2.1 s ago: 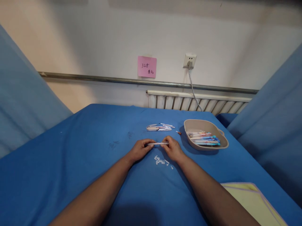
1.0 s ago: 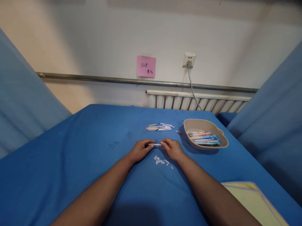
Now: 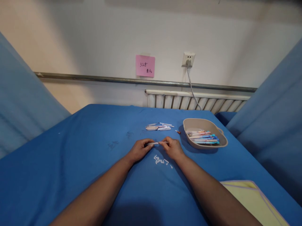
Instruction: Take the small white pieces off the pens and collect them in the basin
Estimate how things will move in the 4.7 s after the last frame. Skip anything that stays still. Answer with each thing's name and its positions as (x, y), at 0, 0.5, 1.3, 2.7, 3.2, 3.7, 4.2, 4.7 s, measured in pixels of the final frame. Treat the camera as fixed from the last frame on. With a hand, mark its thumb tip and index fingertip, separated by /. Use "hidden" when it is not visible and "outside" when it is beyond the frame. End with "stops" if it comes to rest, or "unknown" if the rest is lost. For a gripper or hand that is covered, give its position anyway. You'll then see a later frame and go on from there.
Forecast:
white and pink pen: (157, 143) (158, 144) (158, 147) (160, 138) (201, 130) hidden hidden hidden
left hand: (154, 145)/(157, 144) (155, 146)/(157, 145) (156, 147)/(158, 147) (155, 142)/(156, 141) (201, 133)/(199, 132) (175, 130)/(178, 127) (150, 133)/(152, 129) (150, 136)/(149, 136)
right hand: (160, 142)/(162, 145) (160, 144)/(160, 143) (160, 143)/(161, 143) (172, 130)/(165, 135) unknown

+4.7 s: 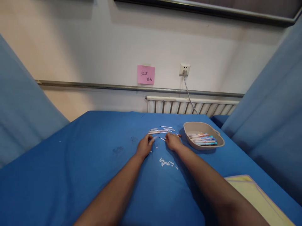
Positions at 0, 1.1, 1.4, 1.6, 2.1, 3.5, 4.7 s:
translucent pen grip section: (152, 140) (153, 144) (155, 143) (154, 142) (153, 142) (156, 135) (156, 137)
white pen refill: (163, 139) (166, 141) (164, 143) (164, 144) (164, 143) (170, 134) (166, 141)
left hand: (155, 139)/(153, 140) (154, 144)/(153, 143) (155, 143)/(154, 145) (153, 141)/(153, 144) (152, 141)/(152, 144) (161, 136)/(160, 138) (160, 138)/(158, 138)
right hand: (166, 140)/(166, 139) (166, 141)/(166, 143) (165, 142)/(164, 145) (164, 143)/(164, 146) (165, 141)/(165, 144) (172, 134)/(171, 137) (167, 140)/(167, 142)

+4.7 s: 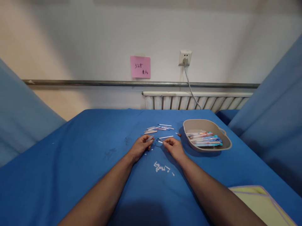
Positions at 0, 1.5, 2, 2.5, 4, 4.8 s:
translucent pen grip section: (151, 139) (152, 138) (152, 139) (154, 146) (149, 140) (149, 139)
white pen refill: (162, 143) (163, 142) (162, 142) (162, 147) (156, 134) (155, 133)
left hand: (155, 140)/(154, 140) (151, 136)/(151, 140) (152, 139)/(152, 141) (158, 147)/(158, 147) (152, 140)/(152, 138) (151, 139)/(151, 138)

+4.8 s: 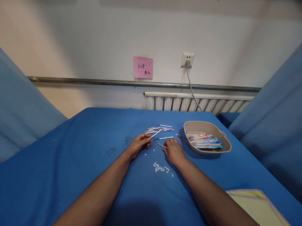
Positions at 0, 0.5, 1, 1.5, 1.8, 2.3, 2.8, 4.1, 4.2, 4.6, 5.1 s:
translucent pen grip section: (149, 139) (149, 139) (151, 141) (151, 141) (151, 145) (152, 146) (152, 146) (154, 147) (154, 147) (153, 147) (154, 144)
white pen refill: (156, 134) (155, 135) (158, 137) (159, 139) (159, 143) (159, 145) (159, 145) (161, 145) (161, 145) (161, 146) (161, 142)
clear pink pen barrel: (163, 146) (166, 141) (171, 136) (170, 138) (172, 141) (166, 145) (165, 145) (168, 143) (168, 143) (167, 145) (166, 140)
left hand: (152, 139)/(151, 138) (152, 139)/(151, 138) (153, 141)/(153, 140) (153, 143)/(154, 142) (154, 146)/(156, 145) (155, 147)/(157, 146) (155, 147)/(157, 146) (158, 149)/(160, 147) (158, 150)/(160, 147) (158, 150)/(160, 148) (157, 145)/(156, 147)
right hand: (164, 148)/(165, 146) (165, 149)/(165, 146) (172, 136)/(172, 139) (171, 137)/(172, 139) (167, 141)/(169, 143) (164, 146)/(165, 145) (163, 147)/(162, 146) (164, 145)/(165, 145) (164, 146)/(165, 145) (163, 147)/(164, 147) (168, 140)/(168, 141)

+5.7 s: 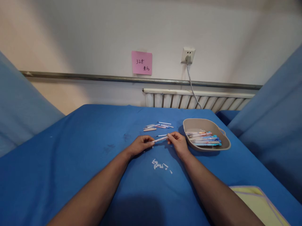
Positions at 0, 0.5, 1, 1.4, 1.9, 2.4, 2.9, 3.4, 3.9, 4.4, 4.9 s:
translucent pen grip section: (152, 143) (151, 143) (150, 142) (141, 137) (140, 133) (140, 133) (140, 134) (140, 134) (139, 133) (138, 134) (143, 150)
white pen refill: (159, 139) (159, 140) (158, 140) (147, 133) (145, 128) (145, 128) (145, 129) (145, 129) (144, 128) (143, 129) (150, 145)
clear pink pen barrel: (165, 137) (165, 138) (166, 136) (166, 135) (160, 144) (159, 147) stops
left hand: (156, 144)/(155, 144) (155, 145)/(157, 142) (153, 143)/(153, 144) (143, 138)/(143, 138) (142, 134)/(142, 134) (142, 134)/(141, 133) (142, 135)/(142, 134) (142, 135)/(142, 134) (141, 134)/(141, 134) (141, 135)/(141, 135) (147, 151)/(146, 150)
right hand: (168, 135)/(168, 138) (169, 135)/(169, 137) (172, 133)/(171, 135) (174, 132)/(173, 135) (167, 139)/(167, 141) (167, 133)/(166, 131) (167, 126)/(166, 125) (165, 123)/(166, 118) (162, 127)/(161, 126) (163, 134)/(162, 132) (167, 142)/(168, 146)

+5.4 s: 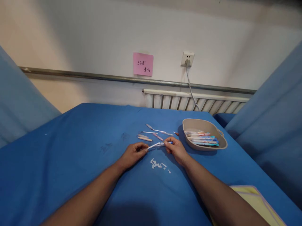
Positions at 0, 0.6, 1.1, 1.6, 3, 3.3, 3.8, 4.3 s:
translucent pen grip section: (146, 149) (146, 154) (147, 158) (148, 155) (144, 149) (145, 152) (141, 148) (145, 152)
white pen refill: (154, 146) (154, 151) (154, 155) (154, 153) (153, 149) (153, 151) (150, 144) (154, 146)
light blue pen barrel: (167, 143) (162, 149) (160, 154) (159, 152) (162, 150) (162, 150) (167, 147) (159, 158)
left hand: (150, 151)/(151, 151) (151, 156)/(153, 153) (153, 159)/(154, 155) (151, 156)/(152, 155) (143, 144)/(148, 148) (148, 152)/(148, 152) (143, 148)/(141, 147) (148, 153)/(146, 150)
right hand: (165, 142)/(165, 144) (159, 151)/(159, 149) (156, 157)/(155, 155) (157, 156)/(157, 149) (160, 151)/(160, 150) (159, 151)/(160, 150) (164, 146)/(166, 146) (158, 153)/(157, 150)

